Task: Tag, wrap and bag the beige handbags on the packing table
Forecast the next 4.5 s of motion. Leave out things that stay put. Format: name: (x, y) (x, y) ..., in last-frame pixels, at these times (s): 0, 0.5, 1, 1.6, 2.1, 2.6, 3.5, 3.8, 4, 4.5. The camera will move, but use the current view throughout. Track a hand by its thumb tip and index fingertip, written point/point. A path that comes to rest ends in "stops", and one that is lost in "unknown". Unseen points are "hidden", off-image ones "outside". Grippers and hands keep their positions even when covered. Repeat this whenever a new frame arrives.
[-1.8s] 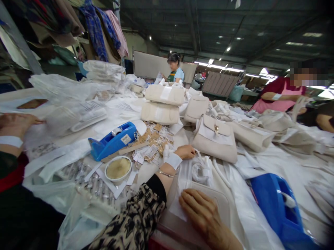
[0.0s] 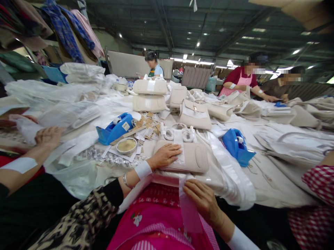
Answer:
long white wrapping strip: (183, 182) (177, 179) (177, 147) (179, 144) (181, 142) (185, 142) (184, 144) (182, 143) (180, 144) (179, 144)
left hand: (177, 159)/(183, 152) (178, 162)/(183, 153) (173, 158)/(178, 147) (178, 161)/(180, 148) (177, 158)/(182, 147) (178, 157)/(183, 146) (177, 158)/(183, 147) stops
right hand: (191, 194)/(183, 190) (183, 197)/(172, 196) (181, 136)/(181, 140) (180, 138)/(180, 141) (230, 129)/(228, 128) (246, 142)/(245, 142) (247, 157)/(246, 159) (191, 138)/(192, 143) (180, 136)/(181, 139) (178, 136)/(179, 138)

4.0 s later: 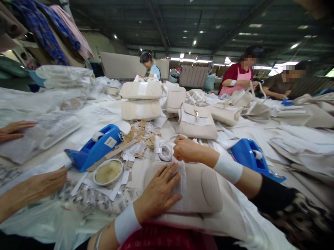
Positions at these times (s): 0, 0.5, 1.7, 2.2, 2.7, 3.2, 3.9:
beige handbag with wrapped straps: (183, 187) (183, 187) (179, 184) (171, 189) (170, 192) (166, 194) (165, 187)
left hand: (178, 197)/(181, 176) (179, 197)/(182, 175) (161, 170)/(157, 156) (156, 175)/(151, 160) (154, 177)/(153, 162) (156, 175)/(153, 160) (209, 167)/(226, 166)
right hand: (180, 156)/(181, 160) (177, 155)/(178, 157) (199, 162)/(204, 156) (200, 173)/(203, 164) (202, 176)/(202, 166) (211, 195)/(209, 177) (219, 200)/(211, 184)

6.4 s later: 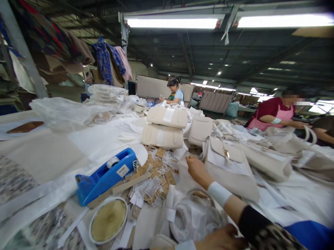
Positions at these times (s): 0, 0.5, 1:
small white wrapping sheet: (180, 153) (181, 154) outside
right hand: (191, 163)/(187, 162) (189, 156)/(182, 152) outside

